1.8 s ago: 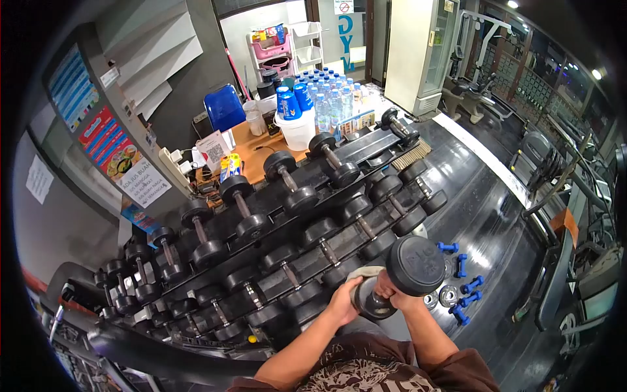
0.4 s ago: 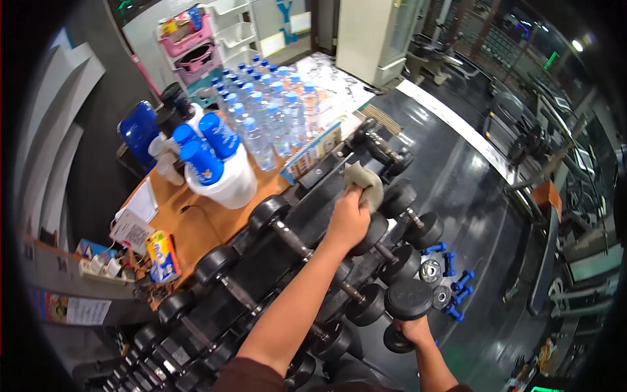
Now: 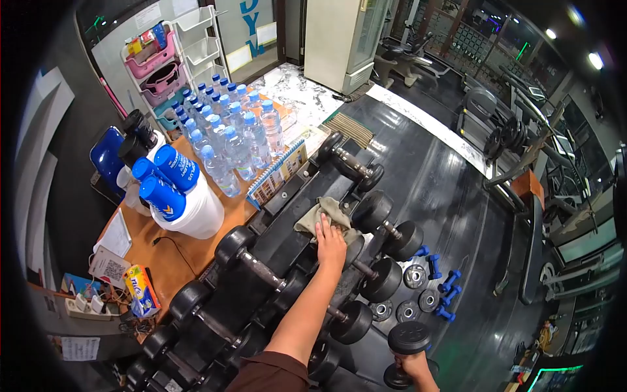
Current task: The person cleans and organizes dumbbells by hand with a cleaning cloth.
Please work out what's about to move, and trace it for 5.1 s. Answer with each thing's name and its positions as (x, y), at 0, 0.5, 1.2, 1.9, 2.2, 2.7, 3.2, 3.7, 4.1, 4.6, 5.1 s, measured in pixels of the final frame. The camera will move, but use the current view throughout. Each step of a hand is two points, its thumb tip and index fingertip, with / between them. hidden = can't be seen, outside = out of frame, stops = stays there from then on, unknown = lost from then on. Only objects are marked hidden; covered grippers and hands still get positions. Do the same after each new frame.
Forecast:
beige cleaning cloth: (325, 218) (329, 194) (287, 202) (279, 233) (279, 236) (274, 235) (288, 387) outside outside outside outside
black round-headed dumbbell: (407, 358) (392, 354) (387, 352) (314, 209) (305, 208) stops
left hand: (339, 238)/(336, 226) (312, 199)/(314, 187) (287, 218)/(285, 218) (287, 264)/(288, 263) (280, 266)/(289, 253) (267, 255)/(271, 240) outside/(284, 384) outside outside outside outside
right hand: (392, 352)/(396, 352) (382, 347)/(384, 350) (377, 347)/(378, 343) (302, 214)/(313, 208) (290, 207)/(302, 201) (293, 212)/(307, 196) (305, 391)/(292, 365) outside outside outside outside

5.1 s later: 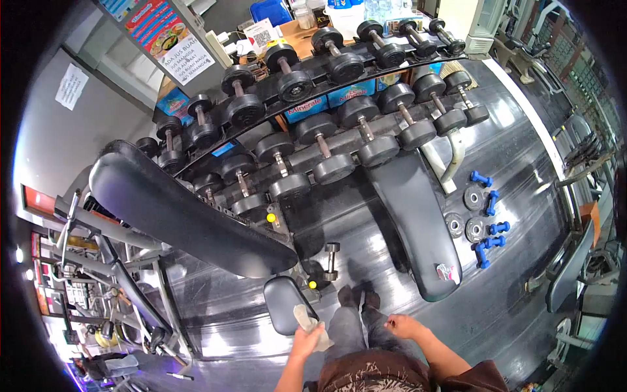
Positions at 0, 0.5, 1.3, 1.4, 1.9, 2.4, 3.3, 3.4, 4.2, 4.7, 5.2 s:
beige cleaning cloth: (312, 327) (338, 317) (330, 318) (331, 318) (339, 320) (338, 326) (416, 341) (403, 353) (357, 320) (477, 364) (506, 336)
steel dumbbell: (331, 262) (331, 262) (329, 256) (331, 257) (372, 287) (400, 315) (418, 349) (418, 350) (428, 345) hidden hidden
left hand: (322, 329)/(319, 326) (344, 326)/(339, 319) (341, 329)/(336, 323) (340, 329)/(336, 323) (348, 329)/(344, 325) (339, 330)/(334, 325) (398, 373)/(404, 359) (384, 368)/(395, 357) (332, 330)/(354, 305) (454, 375)/(478, 363) (497, 348)/(505, 335)
right hand: (385, 326)/(389, 323) (352, 269)/(355, 273) (324, 259)/(330, 256) (326, 258)/(330, 256) (368, 288)/(370, 290) (391, 317)/(397, 316) (402, 338)/(407, 324) (401, 340)/(404, 326) (417, 331)/(419, 322) unknown

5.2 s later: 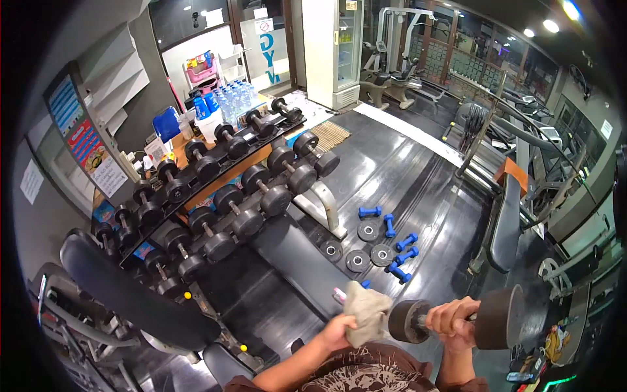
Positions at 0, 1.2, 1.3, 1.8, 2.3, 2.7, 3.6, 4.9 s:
beige cleaning cloth: (366, 313) (335, 312) (325, 308) (246, 314) (215, 299) (169, 250) (151, 247) (164, 236)
steel dumbbell: (452, 319) (424, 286) (404, 290) (297, 289) (244, 250) (230, 204) (217, 215) (216, 213)
left hand: (355, 325)/(373, 314) (323, 326)/(338, 311) (317, 319)/(336, 303) (228, 318)/(251, 310) (197, 306)/(216, 298) (156, 259)/(167, 249) (139, 254)/(146, 252) (152, 242)/(160, 238)
right hand: (459, 323)/(460, 330) (424, 280)/(421, 286) (401, 285)/(398, 291) (281, 278)/(285, 287) (218, 239)/(230, 249) (211, 194)/(219, 198) (202, 209)/(204, 209) (209, 210)/(215, 205)

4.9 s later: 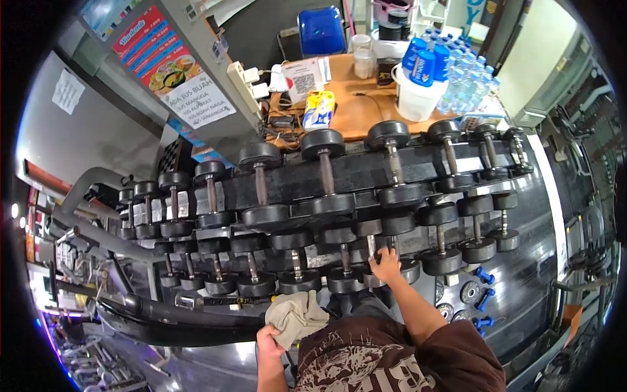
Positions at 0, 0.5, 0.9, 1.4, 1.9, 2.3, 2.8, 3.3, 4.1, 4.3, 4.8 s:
beige cleaning cloth: (296, 317) (307, 332) (335, 374) outside outside outside outside outside outside outside outside
left hand: (275, 331)/(285, 309) (281, 336)/(302, 322) (312, 372)/(338, 364) outside outside outside outside outside outside outside outside
right hand: (371, 261)/(381, 253) (381, 336)/(387, 333) (373, 384)/(377, 382) outside outside outside outside outside (477, 387)/(478, 384) (469, 380)/(468, 378) (443, 354)/(445, 353)

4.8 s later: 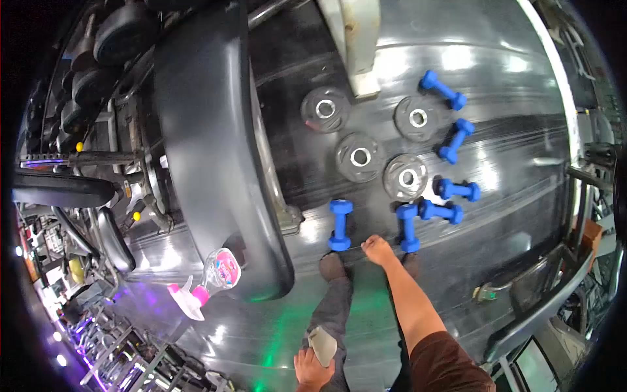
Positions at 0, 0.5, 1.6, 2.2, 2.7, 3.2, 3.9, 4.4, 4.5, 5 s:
beige cleaning cloth: (321, 345) (299, 337) hidden hidden hidden hidden hidden hidden hidden hidden
left hand: (330, 360)/(321, 353) (311, 347)/(299, 333) unknown
right hand: (362, 245)/(369, 243) (335, 225)/(345, 215) unknown

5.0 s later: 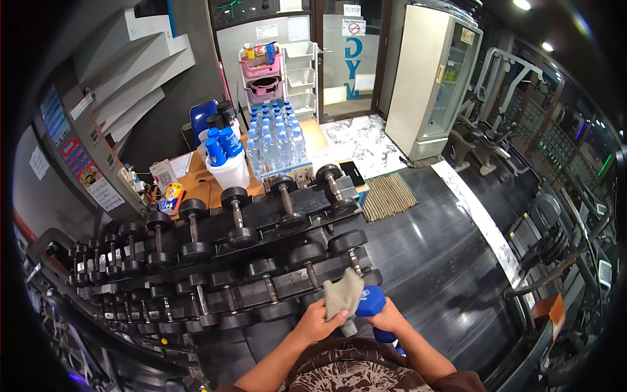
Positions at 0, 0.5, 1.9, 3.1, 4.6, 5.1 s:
beige cleaning cloth: (344, 296) (408, 246) (306, 258) (226, 261) (263, 262) (301, 270)
small blue dumbbell: (377, 314) (411, 292) (342, 264) (308, 190) stops
left hand: (344, 313)/(344, 305) (409, 279)/(410, 263) (294, 261)/(298, 261) (208, 262)/(218, 259) (247, 259)/(254, 260) (288, 265)/(295, 265)
right hand: (358, 314)/(360, 305) (387, 287)/(383, 279) (332, 264)/(331, 260) (298, 189)/(303, 188) (314, 225)/(316, 217) (338, 274)/(340, 272)

